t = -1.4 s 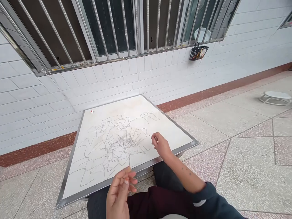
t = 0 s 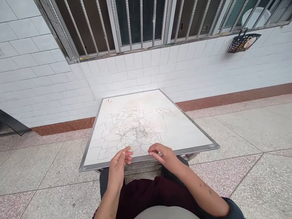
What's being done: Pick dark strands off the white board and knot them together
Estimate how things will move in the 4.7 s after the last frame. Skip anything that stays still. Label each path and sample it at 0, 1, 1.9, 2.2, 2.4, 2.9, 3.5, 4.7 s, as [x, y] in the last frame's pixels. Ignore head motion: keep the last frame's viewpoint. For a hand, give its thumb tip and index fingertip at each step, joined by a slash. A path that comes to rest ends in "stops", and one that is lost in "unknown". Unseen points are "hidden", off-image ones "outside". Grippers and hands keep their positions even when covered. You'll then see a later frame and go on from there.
thin dark strand: [145, 152] [139, 163] [145, 158] [147, 158] [146, 158] [145, 162] stops
left hand: [125, 150]/[129, 148] [129, 160]/[133, 154] [142, 159]/[143, 156] [145, 162]/[147, 159] [143, 162]/[146, 158] [143, 164]/[145, 160] [145, 164]/[150, 160] [143, 161]/[148, 154]
right hand: [151, 153]/[149, 153] [147, 173]/[144, 166] [152, 159]/[148, 159] [151, 157]/[148, 158] [149, 159]/[147, 161] [148, 164]/[144, 165] [148, 166]/[149, 163] [148, 165]/[145, 166]

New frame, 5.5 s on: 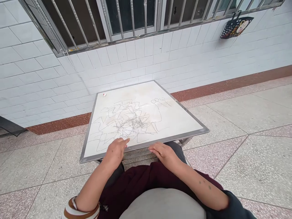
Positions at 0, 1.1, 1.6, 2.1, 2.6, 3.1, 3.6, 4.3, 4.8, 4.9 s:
thin dark strand: hidden [143, 145] [145, 145] [144, 148] [142, 149] [141, 148] [137, 151] [135, 160] stops
left hand: [126, 145]/[132, 140] [141, 145]/[146, 134] [145, 149]/[142, 133] [143, 150]/[130, 135] [143, 150]/[136, 139] [142, 150]/[135, 140] [137, 149]/[128, 139] [127, 155]/[120, 146] [127, 154]/[122, 145] [129, 153]/[125, 145]
right hand: [153, 149]/[150, 152] [143, 147]/[142, 146] [147, 142]/[146, 146] [145, 146]/[145, 148] [143, 146]/[145, 147] [142, 144]/[144, 147] [139, 156]/[137, 156] [145, 164]/[141, 168] [140, 162]/[135, 161] [140, 161]/[135, 161]

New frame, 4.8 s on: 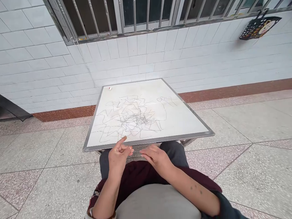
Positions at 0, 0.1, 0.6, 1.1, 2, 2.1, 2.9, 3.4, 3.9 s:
thin dark strand: [136, 151] [138, 151] [145, 141] [148, 137] [148, 143] stops
left hand: [132, 146]/[126, 137] [134, 146]/[129, 138] [143, 135]/[138, 128] [141, 132]/[141, 128] [145, 145]/[146, 142] [144, 145]/[145, 141] [145, 145]/[141, 138] stops
right hand: [144, 155]/[139, 154] [144, 154]/[139, 153] [150, 145]/[147, 146] [157, 140]/[153, 141] [151, 136]/[150, 140] [150, 136]/[150, 141] [151, 137]/[151, 139] [150, 138]/[151, 139] [149, 141]/[149, 145]

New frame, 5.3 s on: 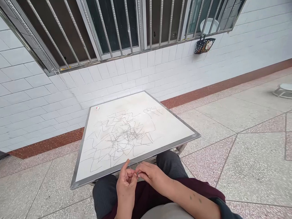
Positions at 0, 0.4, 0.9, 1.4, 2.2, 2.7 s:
thin dark strand: [137, 175] [135, 173] [136, 172] [132, 170] [140, 168] [137, 167]
left hand: [136, 172]/[128, 161] [135, 170]/[127, 160] [134, 170]/[126, 161] [128, 167]/[123, 159] [139, 170]/[135, 160] [135, 170]/[136, 164]
right hand: [139, 174]/[137, 176] [139, 174]/[136, 175] [139, 172]/[137, 171] [140, 172]/[136, 173] [139, 163]/[138, 161] [138, 165]/[139, 164]

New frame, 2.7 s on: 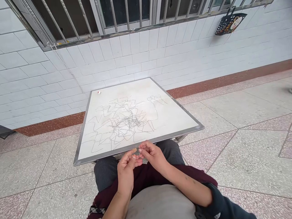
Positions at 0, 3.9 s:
right hand: [139, 150]/[140, 149] [163, 119]/[162, 119]

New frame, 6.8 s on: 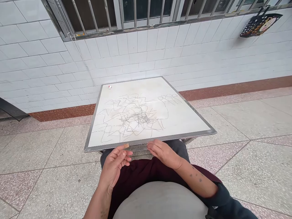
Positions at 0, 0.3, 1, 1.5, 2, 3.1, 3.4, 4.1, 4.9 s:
thin dark strand: [140, 147] [135, 147] [136, 142] [140, 149] [137, 149] [141, 142] [140, 143] [138, 145] [136, 145]
left hand: [126, 151]/[128, 146] [130, 154]/[129, 145] [137, 154]/[127, 135] [135, 151]/[121, 136] [132, 146]/[122, 136] [140, 145]/[133, 135] [139, 145]/[132, 135] [136, 146]/[129, 136] [135, 146]/[128, 137]
right hand: [150, 150]/[146, 149] [147, 148]/[143, 145] [145, 144]/[141, 144] [143, 150]/[138, 143] [140, 153]/[137, 145] [142, 146]/[139, 148] [143, 150]/[136, 145] [141, 150]/[137, 149] [142, 151]/[134, 148]

